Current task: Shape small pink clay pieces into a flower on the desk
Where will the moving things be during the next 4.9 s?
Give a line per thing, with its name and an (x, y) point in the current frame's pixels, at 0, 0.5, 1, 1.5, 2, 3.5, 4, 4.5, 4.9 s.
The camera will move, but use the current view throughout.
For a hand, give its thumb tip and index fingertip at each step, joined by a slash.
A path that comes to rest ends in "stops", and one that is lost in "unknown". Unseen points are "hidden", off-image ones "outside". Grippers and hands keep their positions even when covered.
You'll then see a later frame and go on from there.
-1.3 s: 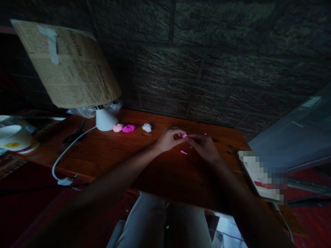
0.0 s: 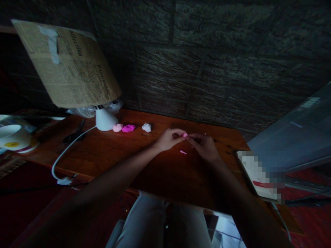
right hand: (186, 137)/(184, 138) (188, 140)/(185, 141) (188, 137)/(185, 137) (187, 140)/(184, 141) (188, 137)/(185, 138) (184, 138)/(184, 140) (187, 134)/(187, 139) (191, 132)/(187, 139) (189, 134)/(189, 144)

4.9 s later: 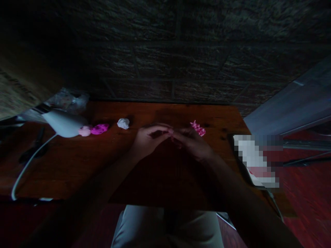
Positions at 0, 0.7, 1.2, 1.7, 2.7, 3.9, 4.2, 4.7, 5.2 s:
tiny pink clay piece: (171, 130) (170, 129) (163, 123) (169, 130) (170, 129) (170, 131) (169, 133) stops
left hand: (170, 134)/(171, 132) (170, 130)/(168, 131) (163, 122)/(162, 127) (169, 131)/(170, 127) (170, 132)/(172, 126) (168, 132)/(171, 131) (169, 134)/(170, 133) (170, 135)/(170, 134) (170, 135)/(172, 132)
right hand: (169, 131)/(172, 142) (173, 126)/(173, 131) (184, 121)/(182, 124) (169, 133)/(169, 132) (170, 131)/(171, 131) (170, 133)/(171, 132) (169, 134)/(171, 133) (168, 136)/(170, 134) (165, 137)/(167, 139)

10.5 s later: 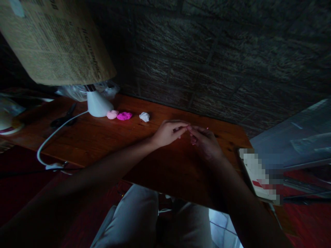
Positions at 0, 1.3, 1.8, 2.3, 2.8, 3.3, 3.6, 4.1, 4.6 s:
left hand: (186, 129)/(191, 128) (186, 130)/(190, 126) (186, 132)/(191, 127) (186, 132)/(190, 129) (187, 132)/(190, 130) (185, 130)/(187, 130) (185, 130)/(187, 130) (185, 130)/(185, 131) (186, 131)/(187, 128)

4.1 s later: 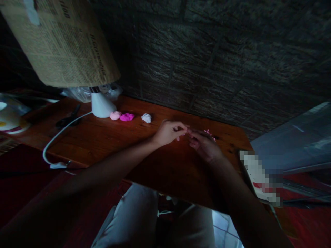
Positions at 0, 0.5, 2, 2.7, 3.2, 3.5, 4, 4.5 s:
tiny pink clay piece: (188, 130) (189, 131) (192, 135) (196, 134) (191, 134) stops
left hand: (186, 131)/(187, 132) (188, 132)/(189, 129) (191, 137)/(193, 132) (193, 136)/(196, 132) (190, 137)/(190, 131) (190, 137)/(193, 134) stops
right hand: (188, 132)/(188, 134) (188, 133)/(188, 132) (193, 137)/(189, 139) (197, 135)/(191, 134) (195, 136)/(190, 137) (193, 136)/(189, 138) stops

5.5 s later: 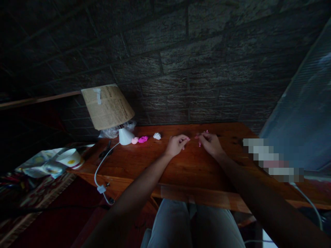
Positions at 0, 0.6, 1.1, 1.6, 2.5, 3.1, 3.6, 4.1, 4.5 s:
right hand: (196, 133)/(195, 140) (190, 138)/(193, 144) (190, 142)/(189, 144) (190, 141)/(188, 142) (190, 141)/(190, 144) (190, 140)/(190, 143) (191, 140)/(191, 144) (191, 140)/(190, 144) (190, 140)/(188, 142)

